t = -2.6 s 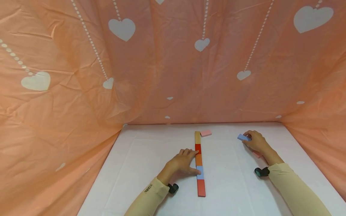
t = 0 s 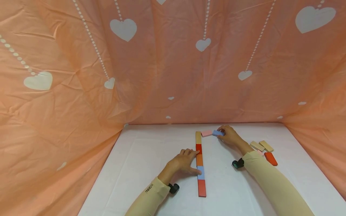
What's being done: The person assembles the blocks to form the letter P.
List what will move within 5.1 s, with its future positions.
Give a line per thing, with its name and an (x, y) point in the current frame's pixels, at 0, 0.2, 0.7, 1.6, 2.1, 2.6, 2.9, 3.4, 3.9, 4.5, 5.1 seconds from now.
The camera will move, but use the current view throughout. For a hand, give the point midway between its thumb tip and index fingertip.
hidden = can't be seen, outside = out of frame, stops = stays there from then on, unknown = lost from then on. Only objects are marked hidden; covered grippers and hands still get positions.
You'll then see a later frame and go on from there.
right hand: (216, 134) (216, 134) (216, 134) (216, 134) (220, 134) (232, 137) (237, 139) (247, 145) (258, 144) (268, 145) (265, 144)

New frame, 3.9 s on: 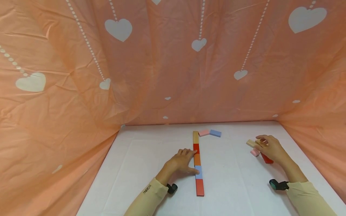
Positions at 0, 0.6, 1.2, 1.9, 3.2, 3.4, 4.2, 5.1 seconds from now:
plain wooden rectangular block: (259, 142) (259, 142) (261, 143) (259, 139) (257, 137) (256, 135) (237, 135) (225, 140)
right hand: (254, 143) (264, 143) (261, 142) (258, 139) (256, 137) (254, 135) (234, 137) (223, 141)

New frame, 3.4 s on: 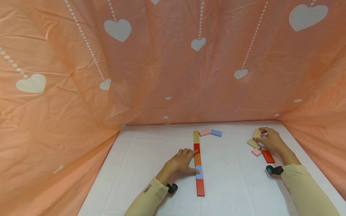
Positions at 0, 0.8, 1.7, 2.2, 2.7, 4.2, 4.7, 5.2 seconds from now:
plain wooden rectangular block: (257, 134) (238, 135) (226, 140) stops
right hand: (255, 135) (235, 136) (224, 141) (224, 141) (223, 141) (231, 139) (242, 142) (249, 148)

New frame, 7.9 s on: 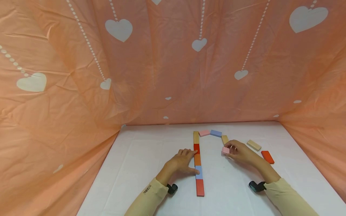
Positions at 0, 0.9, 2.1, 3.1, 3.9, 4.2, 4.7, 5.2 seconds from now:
small pink square block: (226, 151) (213, 150) (203, 151) stops
right hand: (224, 152) (211, 152) (201, 153) (202, 153) (217, 150) (227, 148) (242, 141) (250, 143)

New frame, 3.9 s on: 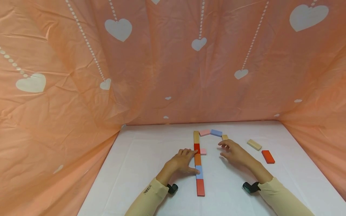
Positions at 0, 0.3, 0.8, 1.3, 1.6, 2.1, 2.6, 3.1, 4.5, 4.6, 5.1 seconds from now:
plain wooden rectangular block: (255, 145) (255, 145) (255, 145) (255, 145) (254, 144) (253, 144) (244, 142) (233, 143) (213, 151) stops
right hand: (217, 150) (227, 147) (242, 141) (250, 142) (252, 144) (252, 144) (242, 143) (230, 144) (211, 152) stops

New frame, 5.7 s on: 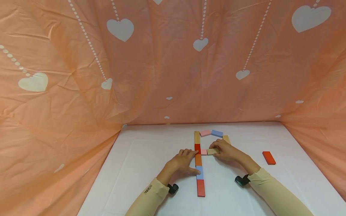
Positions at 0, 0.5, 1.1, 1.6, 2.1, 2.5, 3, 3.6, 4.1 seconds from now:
right hand: (210, 153) (210, 153) (217, 150) (230, 150) (247, 151) (258, 153) (265, 153) (267, 158) (266, 157)

